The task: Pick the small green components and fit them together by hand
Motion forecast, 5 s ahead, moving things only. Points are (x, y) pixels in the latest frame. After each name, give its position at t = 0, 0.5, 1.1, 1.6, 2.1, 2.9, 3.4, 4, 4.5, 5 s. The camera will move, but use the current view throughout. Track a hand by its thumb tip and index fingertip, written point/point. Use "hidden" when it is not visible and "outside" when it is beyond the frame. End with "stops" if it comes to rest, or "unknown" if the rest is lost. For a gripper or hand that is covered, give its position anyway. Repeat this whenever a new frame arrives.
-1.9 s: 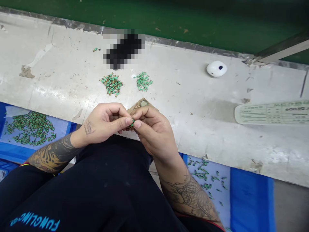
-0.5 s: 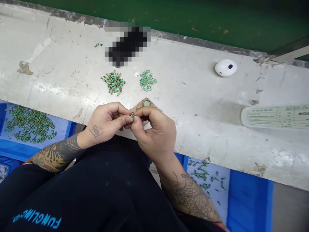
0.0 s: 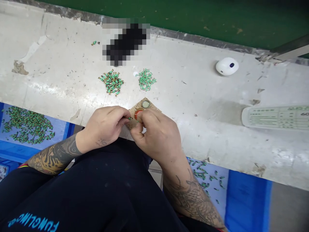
green and copper component body: (131, 119) (136, 118) (130, 111) (127, 107) (126, 108) (127, 109) (140, 123) (139, 131) stops
tiny green insert: hidden hidden (146, 119) (146, 118) (144, 117) (145, 119) (150, 123) (142, 131) (140, 131) (138, 129)
left hand: (124, 118)/(127, 120) (139, 122)/(136, 119) (135, 114)/(129, 114) (128, 108)/(128, 104) (127, 109)/(127, 105) (128, 110)/(127, 106) (142, 125)/(140, 119) (143, 129)/(139, 124) stops
right hand: (142, 123)/(140, 127) (141, 123)/(139, 125) (148, 122)/(146, 122) (147, 120)/(145, 119) (146, 119)/(144, 117) (147, 121)/(145, 119) (152, 123)/(150, 127) (144, 130)/(144, 134) (142, 130)/(142, 133) (140, 131)/(136, 132)

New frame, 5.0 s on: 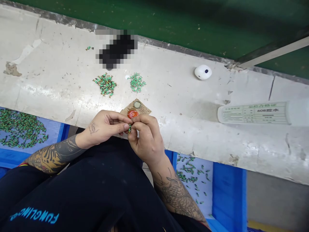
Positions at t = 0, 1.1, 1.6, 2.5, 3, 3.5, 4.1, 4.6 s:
green and copper component body: (129, 128) (130, 134) (136, 131) (174, 148) (189, 155) hidden hidden hidden
left hand: (133, 126)/(132, 123) (129, 133)/(134, 131) (134, 130)/(137, 131) (135, 127)/(140, 130) (155, 140)/(161, 140) (129, 118)/(134, 116) (155, 120)/(161, 120) (154, 121)/(156, 123)
right hand: (132, 129)/(129, 129) (131, 135)/(128, 138) (132, 135)/(135, 126) (138, 129)/(142, 127) (200, 156)/(189, 150) (221, 173)/(223, 181) (165, 124)/(165, 128) (154, 126)/(159, 125)

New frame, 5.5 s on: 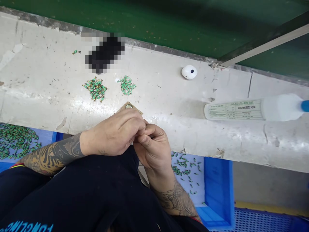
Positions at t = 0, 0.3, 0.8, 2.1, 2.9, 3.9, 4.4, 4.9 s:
tiny green insert: hidden hidden hidden (124, 108) (122, 125) (129, 123) stops
left hand: (139, 133)/(141, 139) (140, 133)/(141, 139) (135, 144)/(134, 147) (123, 108)/(123, 108) (122, 127)/(120, 130) (99, 103)/(104, 100) (107, 109)/(110, 104) (108, 109)/(112, 106)
right hand: (140, 138)/(146, 135) (140, 140)/(146, 136) (154, 120)/(156, 120) (128, 106)/(126, 109) (124, 127)/(123, 130) (131, 124)/(131, 126) stops

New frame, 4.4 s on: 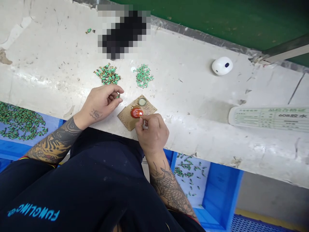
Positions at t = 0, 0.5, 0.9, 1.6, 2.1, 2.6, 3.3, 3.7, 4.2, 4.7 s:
cardboard piece with red glue cap: (137, 113) (137, 113) (137, 113) (137, 113) (137, 113) (137, 113) (137, 113) (134, 123) (129, 126) (127, 112)
green and copper component body: (119, 95) (119, 98) (117, 97) (124, 112) (126, 116) (127, 120) (128, 126) (125, 120) (121, 111) (117, 102)
tiny green insert: (141, 117) (141, 118) (141, 118) (148, 115) (165, 119) (180, 123) (170, 122) (166, 122) (149, 130) (144, 123)
left hand: (119, 100)/(123, 94) (120, 100)/(126, 97) (120, 99)/(122, 93) (123, 114)/(130, 112) (126, 117)/(131, 116) (131, 133)/(137, 133) (128, 127)/(129, 124) (124, 128)/(126, 126) (117, 124)/(119, 122) (119, 103)/(119, 100)
right hand: (143, 119)/(141, 120) (142, 118)/(141, 121) (142, 120)/(141, 121) (151, 113)/(150, 114) (165, 119)/(165, 119) (175, 121)/(173, 125) (172, 142)/(170, 141) (167, 128)/(169, 126) (152, 129)/(153, 129) (151, 116)/(150, 116)

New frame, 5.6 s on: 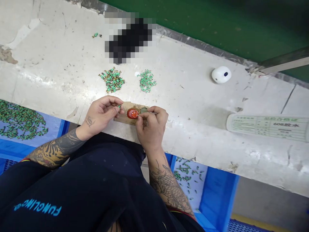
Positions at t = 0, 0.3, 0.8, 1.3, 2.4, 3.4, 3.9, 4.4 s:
green and copper component body: (119, 108) (119, 108) (130, 122) (132, 126) (132, 129) (135, 134) stops
tiny green insert: (139, 115) (139, 115) (136, 124) (134, 126) hidden hidden hidden hidden
left hand: (121, 108)/(123, 104) (122, 108)/(122, 104) (134, 126)/(134, 117) (134, 131)/(134, 121) (134, 130)/(135, 126) (139, 139)/(137, 133) (137, 137)/(140, 132) (138, 138)/(143, 132)
right hand: (141, 117)/(139, 117) (142, 117)/(140, 117) (137, 126)/(136, 127) (135, 127)/(134, 128) (135, 129)/(134, 130) (139, 132)/(138, 135) (138, 132)/(138, 137) (136, 132)/(137, 135)

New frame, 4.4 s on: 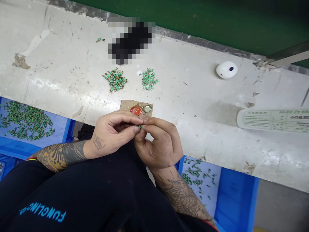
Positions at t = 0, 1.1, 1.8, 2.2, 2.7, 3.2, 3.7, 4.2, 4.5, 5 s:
left hand: (142, 130)/(146, 124) (139, 129)/(143, 126) (138, 128)/(145, 125) (138, 129)/(143, 125) (140, 132)/(142, 128) (140, 131)/(144, 128) (142, 129)/(145, 129) (141, 132)/(143, 132) (139, 133)/(140, 134) (140, 132)/(142, 131)
right hand: (140, 126)/(141, 128) (140, 126)/(139, 128) (140, 127)/(140, 128) (139, 127)/(138, 128) (139, 127)/(139, 132) (140, 130)/(139, 132) (139, 129)/(140, 130) (138, 129)/(138, 133) stops

